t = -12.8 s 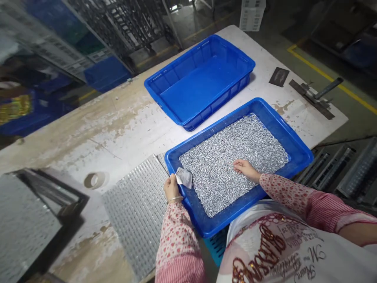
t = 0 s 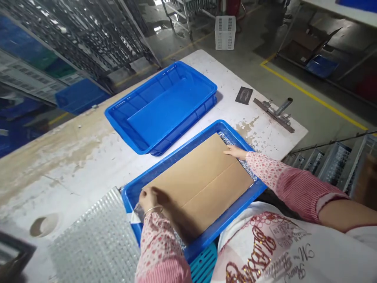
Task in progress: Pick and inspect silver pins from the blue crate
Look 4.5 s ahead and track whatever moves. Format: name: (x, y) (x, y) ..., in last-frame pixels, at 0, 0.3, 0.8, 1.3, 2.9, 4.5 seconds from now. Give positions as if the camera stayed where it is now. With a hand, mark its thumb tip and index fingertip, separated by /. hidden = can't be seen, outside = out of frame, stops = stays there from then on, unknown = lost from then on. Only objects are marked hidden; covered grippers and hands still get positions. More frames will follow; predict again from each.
cardboard-backed silver pin board: (197, 189) (202, 184) (196, 184) (201, 186) (215, 182) (192, 185)
left hand: (149, 189)/(149, 190) (183, 167)/(174, 163) (231, 162)/(224, 151) (232, 172)/(225, 161) (177, 182)/(162, 179) (154, 201)/(159, 204)
right hand: (222, 153)/(221, 151) (223, 154)/(222, 150) (227, 153)/(224, 150) (229, 163)/(227, 160) (248, 170)/(244, 168) (233, 158)/(232, 156)

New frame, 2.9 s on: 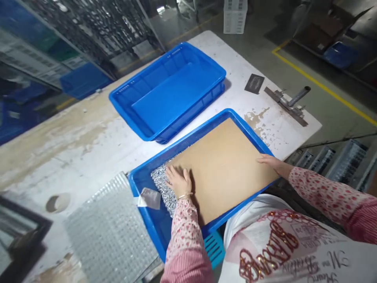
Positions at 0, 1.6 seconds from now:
cardboard-backed silver pin board: (221, 171) (196, 172)
left hand: (182, 168)/(167, 164) (159, 185)/(163, 189)
right hand: (256, 161)/(251, 159) (240, 148)/(238, 146)

